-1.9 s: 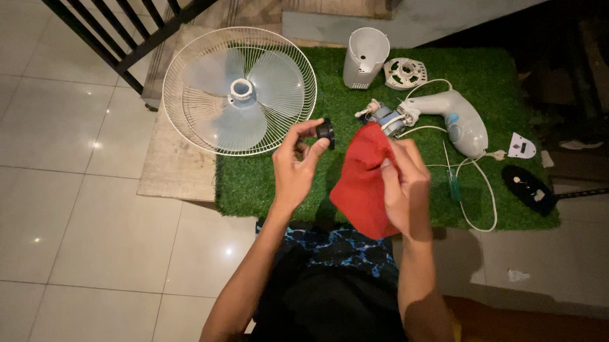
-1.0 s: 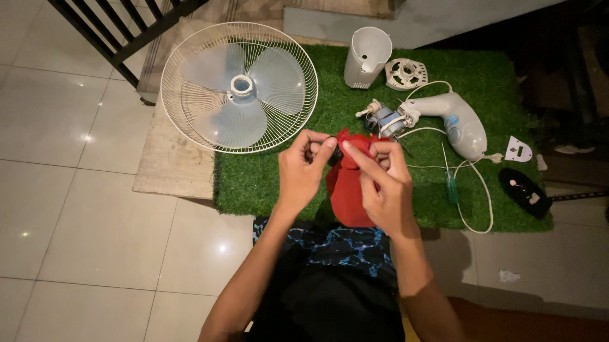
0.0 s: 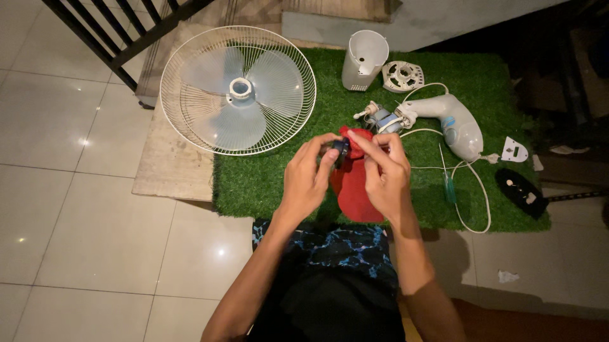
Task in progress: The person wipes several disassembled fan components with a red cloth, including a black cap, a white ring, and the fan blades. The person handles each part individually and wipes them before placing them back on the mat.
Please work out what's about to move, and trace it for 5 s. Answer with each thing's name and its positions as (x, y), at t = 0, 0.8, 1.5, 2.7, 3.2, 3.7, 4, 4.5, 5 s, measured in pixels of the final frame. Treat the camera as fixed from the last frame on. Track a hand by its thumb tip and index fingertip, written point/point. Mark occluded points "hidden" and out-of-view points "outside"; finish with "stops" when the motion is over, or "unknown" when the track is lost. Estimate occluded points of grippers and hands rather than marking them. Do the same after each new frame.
black round cap: (340, 151) (341, 152) (343, 148) (340, 144) (340, 152) (342, 154) (341, 157) (336, 154) (324, 150)
red cloth: (356, 181) (347, 195) (342, 209) (358, 187) (350, 191) (349, 195) (354, 197) (364, 189) (346, 195)
left hand: (333, 152)/(335, 138) (332, 154)/(336, 138) (339, 160)/(338, 137) (344, 163)/(333, 121) (337, 162)/(322, 121) (330, 156)/(324, 121) (333, 159)/(339, 132) (317, 141)/(337, 126) (309, 135)/(323, 132)
right hand: (369, 155)/(354, 133) (365, 164)/(352, 144) (362, 175)/(351, 158) (374, 152)/(371, 133) (370, 152)/(361, 137) (366, 153)/(355, 139) (387, 160)/(356, 144) (370, 155)/(381, 136) (344, 157)/(342, 140)

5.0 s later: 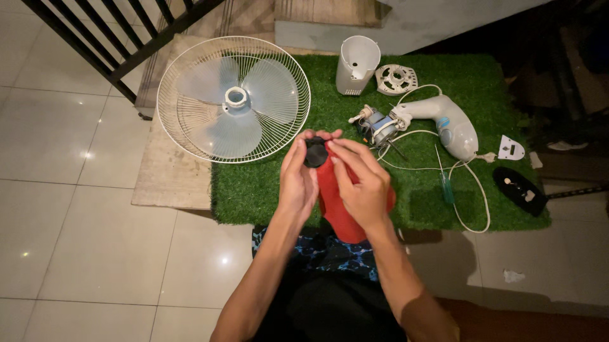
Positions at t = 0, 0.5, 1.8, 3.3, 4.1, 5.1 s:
black round cap: (316, 153) (303, 150) (309, 150) (335, 155) (332, 160) (322, 155)
red cloth: (339, 197) (315, 219) (320, 211) (358, 194) (338, 205) (343, 189)
left hand: (301, 139)/(314, 136) (285, 136)/(300, 137) (293, 139)/(307, 128) (334, 166)/(331, 131) (338, 176)/(331, 141) (310, 143)/(324, 153)
right hand: (335, 159)/(333, 143) (310, 187)/(307, 168) (315, 182)/(322, 159) (357, 159)/(364, 137) (347, 180)/(345, 165) (344, 156)/(338, 140)

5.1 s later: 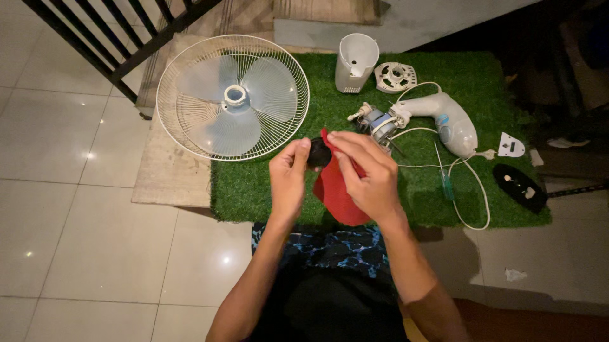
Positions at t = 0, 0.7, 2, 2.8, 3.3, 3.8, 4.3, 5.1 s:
black round cap: (319, 153) (306, 154) hidden (318, 146) (319, 150) (316, 149) (315, 146) (305, 144)
red cloth: (339, 185) (315, 196) (338, 133) (328, 172) (327, 170) (322, 173) (324, 157) (316, 162)
left hand: (306, 140)/(321, 150) (290, 141)/(309, 145) (320, 152)/(320, 137) (321, 154)/(319, 141) (318, 154)/(319, 145) (317, 154)/(317, 144) (316, 154)/(315, 144) (300, 151)/(301, 142)
right hand: (339, 152)/(333, 137) (323, 174)/(319, 158) (333, 155)/(325, 133) (329, 160)/(328, 140) (327, 159)/(332, 144) (325, 155)/(325, 133) (326, 148)/(328, 133) (323, 149)/(321, 132)

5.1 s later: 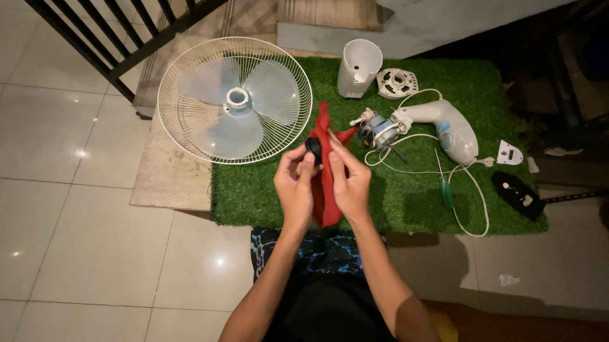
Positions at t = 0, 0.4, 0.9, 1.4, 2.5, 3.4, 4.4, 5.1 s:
black round cap: (313, 148) (307, 145) (318, 147) (328, 150) (332, 149) (336, 153) (331, 150) (322, 148)
red cloth: (324, 166) (323, 158) (335, 159) (334, 178) (348, 167) (336, 191) (333, 192) (331, 192)
left hand: (309, 155)/(309, 146) (307, 153)/(306, 146) (314, 154)/(316, 149) (327, 159)/(323, 155) (328, 159)/(328, 153) (327, 162)/(327, 158) (324, 166)/(324, 160) (317, 162)/(315, 157)
right hand: (332, 154)/(330, 136) (326, 162)/(324, 141) (340, 162)/(338, 151) (343, 160)/(345, 148) (351, 153)/(352, 145) (343, 159)/(343, 147) (336, 161)/(342, 142) (333, 163)/(334, 156)

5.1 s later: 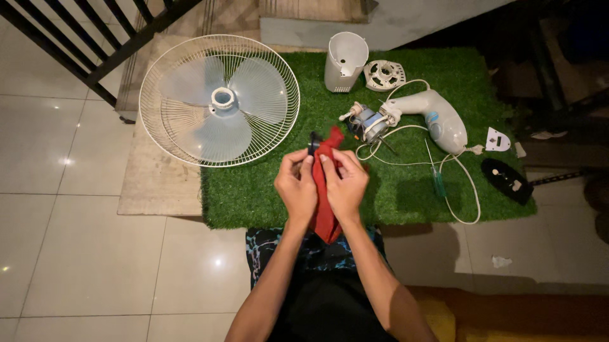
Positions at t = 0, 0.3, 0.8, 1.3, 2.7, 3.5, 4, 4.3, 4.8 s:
black round cap: (313, 144) (300, 138) (300, 141) (303, 131) (317, 93) (321, 98) stops
red cloth: (324, 188) (322, 180) (325, 163) (324, 162) (324, 159) (324, 159) (324, 159) (324, 159) (331, 172)
left hand: (309, 158)/(307, 153) (292, 150)/(291, 144) (289, 150)/(290, 143) (291, 138)/(292, 133) (296, 122)/(294, 113) (265, 117)/(261, 109) (239, 114)/(208, 96) (237, 112)/(214, 99) (243, 119)/(220, 104)
right hand: (326, 159)/(326, 151) (337, 148)/(338, 143) (321, 177)/(323, 160) (330, 174)/(328, 159) (315, 100)/(322, 88) (320, 107)/(320, 99) (300, 133)/(300, 116) (298, 156)/(302, 137) (312, 160)/(315, 140)

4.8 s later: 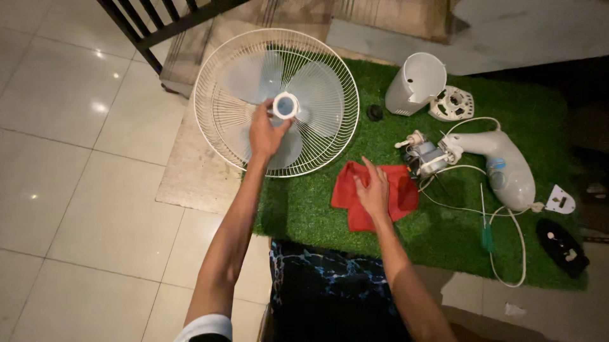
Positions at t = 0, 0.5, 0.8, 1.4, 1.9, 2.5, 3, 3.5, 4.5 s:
red cloth: (373, 194) (405, 203) (384, 192) (369, 179) (371, 171) (386, 194) (373, 224) (368, 225) (383, 224)
white plastic ring: (285, 105) (323, 150) (337, 168) (332, 175) (333, 189) (354, 187) (340, 182) (352, 187) (382, 198)
left hand: (293, 122)/(272, 100) (329, 165)/(309, 138) (339, 184)/(325, 156) (334, 192)/(320, 166) (337, 202)/(317, 176) (357, 197)/(340, 174) (323, 179)/(339, 159) (340, 184)/(355, 161) (377, 200)/(376, 172)
right hand: (355, 178)/(364, 157) (432, 179)/(434, 171) (417, 176)/(427, 169) (361, 229)/(368, 181) (357, 198)/(349, 164) (394, 181)/(400, 166) (373, 191)/(378, 181) (366, 212)/(363, 193) (379, 220)/(377, 202)

